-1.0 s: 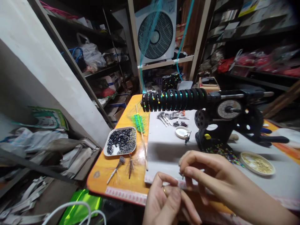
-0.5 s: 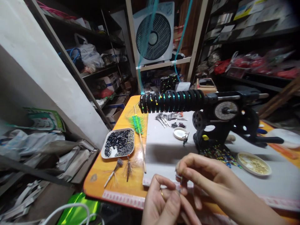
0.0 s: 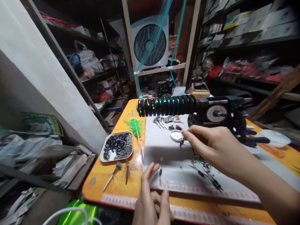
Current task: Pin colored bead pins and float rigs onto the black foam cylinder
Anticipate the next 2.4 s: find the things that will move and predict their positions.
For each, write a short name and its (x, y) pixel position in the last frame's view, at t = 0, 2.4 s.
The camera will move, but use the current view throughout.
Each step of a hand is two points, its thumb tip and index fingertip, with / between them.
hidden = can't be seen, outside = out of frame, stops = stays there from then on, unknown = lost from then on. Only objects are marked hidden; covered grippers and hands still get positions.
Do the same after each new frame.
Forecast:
left hand: (164, 184)/(151, 164) outside
right hand: (181, 133)/(189, 146) (186, 199)/(180, 214)

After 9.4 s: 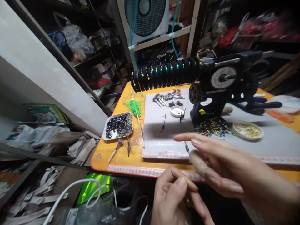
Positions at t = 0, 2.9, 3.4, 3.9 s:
float rig with colored beads: (187, 147) (200, 169) (201, 171) (200, 167)
right hand: (191, 142)/(175, 144) (197, 128)/(213, 154) (198, 129)/(213, 155) (197, 136)/(188, 151)

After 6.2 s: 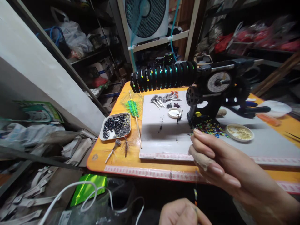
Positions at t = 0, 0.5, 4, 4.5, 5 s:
float rig with colored beads: (195, 197) (188, 185) (183, 176) stops
float rig with colored beads: hidden hidden (204, 190) (204, 188) (201, 182)
right hand: (192, 131)/(208, 157) (200, 137)/(201, 164) (196, 136)/(210, 163) (198, 136)/(212, 162) (201, 141)/(185, 156)

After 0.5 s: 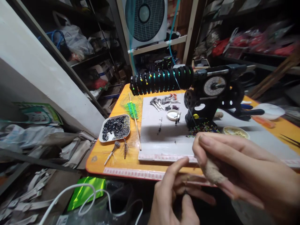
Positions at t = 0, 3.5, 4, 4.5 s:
float rig with colored beads: (186, 186) (181, 177) stops
float rig with colored beads: hidden (200, 191) (201, 188) (198, 183)
right hand: (196, 139)/(198, 165) (193, 138)/(206, 164) (195, 138)/(209, 164) (198, 143)/(183, 157)

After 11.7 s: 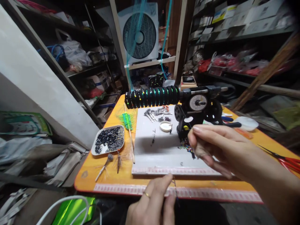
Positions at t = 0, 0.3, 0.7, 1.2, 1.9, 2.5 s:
black float rig on fishing line: (193, 153) (192, 158) (191, 161) (196, 205) (185, 155) (181, 151)
right hand: (189, 128)/(189, 146) (192, 134)/(197, 156) (187, 140)/(193, 158) (189, 142)/(194, 157) (183, 146)/(174, 153) (184, 122)/(175, 134)

